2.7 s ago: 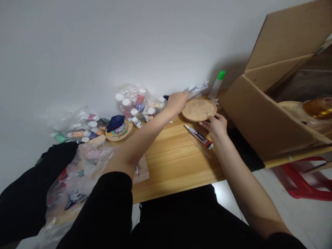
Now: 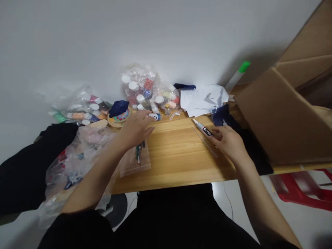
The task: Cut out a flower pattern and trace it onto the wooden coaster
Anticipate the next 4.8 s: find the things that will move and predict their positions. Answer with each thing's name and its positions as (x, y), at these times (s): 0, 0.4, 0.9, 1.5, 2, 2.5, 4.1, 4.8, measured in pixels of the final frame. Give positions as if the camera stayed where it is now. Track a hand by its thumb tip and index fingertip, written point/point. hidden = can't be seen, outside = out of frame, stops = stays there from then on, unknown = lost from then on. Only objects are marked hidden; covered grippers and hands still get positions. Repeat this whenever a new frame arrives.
left hand: (153, 126)/(156, 121) (136, 129)/(137, 122) (127, 129)/(131, 126) (144, 141)/(145, 140) (145, 155)/(149, 151) (138, 154)/(144, 150) (184, 154)/(182, 141) (260, 117)/(284, 104)
right hand: (209, 136)/(210, 131) (200, 130)/(204, 128) (135, 122)/(135, 123) (154, 119)/(153, 113) (148, 117)/(146, 108) (159, 130)/(167, 134) (171, 145)/(166, 147) (287, 127)/(297, 131)

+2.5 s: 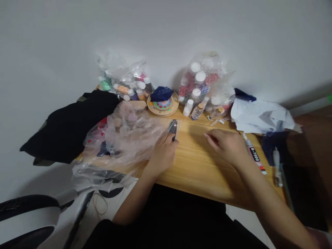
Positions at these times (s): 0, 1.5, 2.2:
left hand: (171, 148)/(177, 147) (237, 171)/(231, 154) outside
right hand: (207, 134)/(211, 140) (222, 156)/(209, 154) outside

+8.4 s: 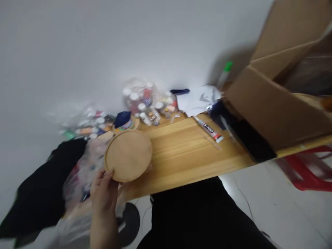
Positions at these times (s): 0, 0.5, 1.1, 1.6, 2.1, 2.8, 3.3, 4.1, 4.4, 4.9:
blank round wooden coaster: (129, 156) (156, 160) (132, 163) (150, 150) (174, 146) (173, 147) (173, 146) (166, 139) (157, 136) (168, 141)
left hand: (116, 169)/(112, 170) (136, 174)/(136, 174) (132, 167)/(137, 162) (143, 155)/(145, 155) (159, 150)/(160, 150) (153, 152)/(156, 148) (153, 150)/(155, 144) (147, 145)/(148, 139) (144, 143)/(146, 139) (150, 147)/(151, 142)

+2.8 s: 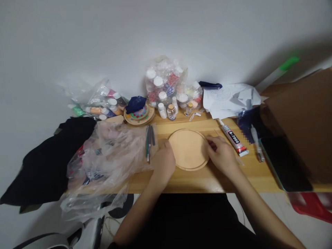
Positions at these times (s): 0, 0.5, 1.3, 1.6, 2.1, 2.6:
blank round wooden coaster: (188, 149) (188, 148) (181, 138) (172, 133) (184, 141) (187, 148)
left hand: (165, 150)/(167, 145) (166, 148)/(168, 141) (160, 141)/(161, 134) (157, 139)/(159, 134) (162, 144)/(164, 137) (166, 149)/(166, 143)
right hand: (207, 143)/(203, 143) (208, 143)/(204, 142) (214, 132)/(208, 124) (224, 122)/(222, 117) (218, 136)/(213, 137) (216, 141)/(213, 137)

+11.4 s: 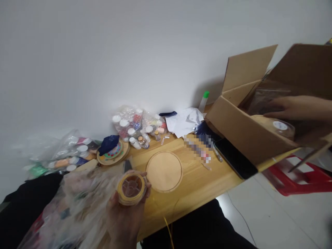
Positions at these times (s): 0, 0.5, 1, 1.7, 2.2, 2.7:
spool of gold wire: (132, 189) (114, 200) (136, 180) (148, 168) (154, 170) (156, 169)
left hand: (117, 191)/(131, 177) (99, 198)/(115, 184) (120, 174)/(137, 170) (161, 167)/(146, 160) (164, 167)/(155, 160) (162, 164)/(161, 163)

